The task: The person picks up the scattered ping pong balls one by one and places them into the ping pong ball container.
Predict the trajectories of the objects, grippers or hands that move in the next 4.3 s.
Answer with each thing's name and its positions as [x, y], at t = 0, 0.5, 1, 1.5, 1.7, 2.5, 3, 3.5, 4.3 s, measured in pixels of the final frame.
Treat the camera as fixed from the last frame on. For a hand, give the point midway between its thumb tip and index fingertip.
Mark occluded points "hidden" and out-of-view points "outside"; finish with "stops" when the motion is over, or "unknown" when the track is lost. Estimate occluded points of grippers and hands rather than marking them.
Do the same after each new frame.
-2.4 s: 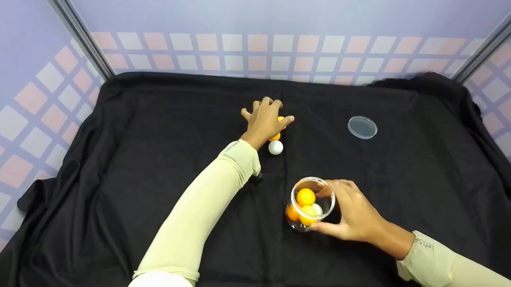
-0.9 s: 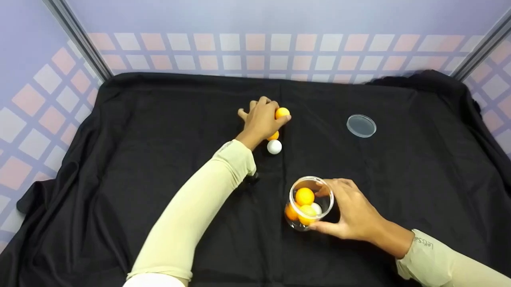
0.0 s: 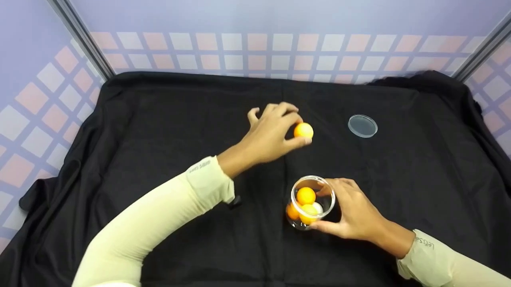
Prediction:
orange ping pong ball: [303, 132] [311, 169] [313, 195] [312, 197] [312, 196] [301, 197] stops
left hand: [303, 130] [310, 168] [313, 193] [312, 195] [312, 195] [311, 193] [299, 151] [278, 126] [270, 124]

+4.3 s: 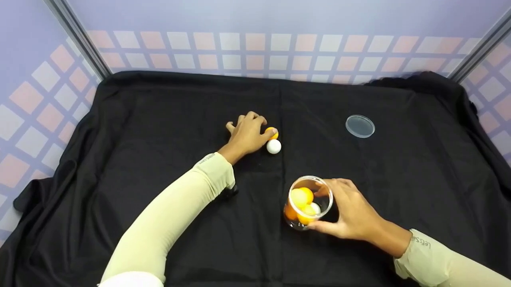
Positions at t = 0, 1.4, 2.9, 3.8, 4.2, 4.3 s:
orange ping pong ball: [271, 133] [275, 128] [321, 193] [317, 199] stops
left hand: [268, 124] [273, 124] [320, 189] [319, 189] [318, 185] [317, 182]

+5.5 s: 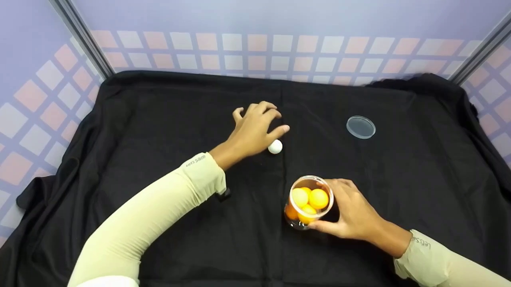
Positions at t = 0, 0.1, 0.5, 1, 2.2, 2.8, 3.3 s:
white ping pong ball: [275, 147] [275, 147] [275, 147] [275, 147] [276, 145] [299, 151] [312, 180]
left hand: [282, 120] [278, 119] [271, 125] [276, 136] [276, 142] [300, 149] [314, 179]

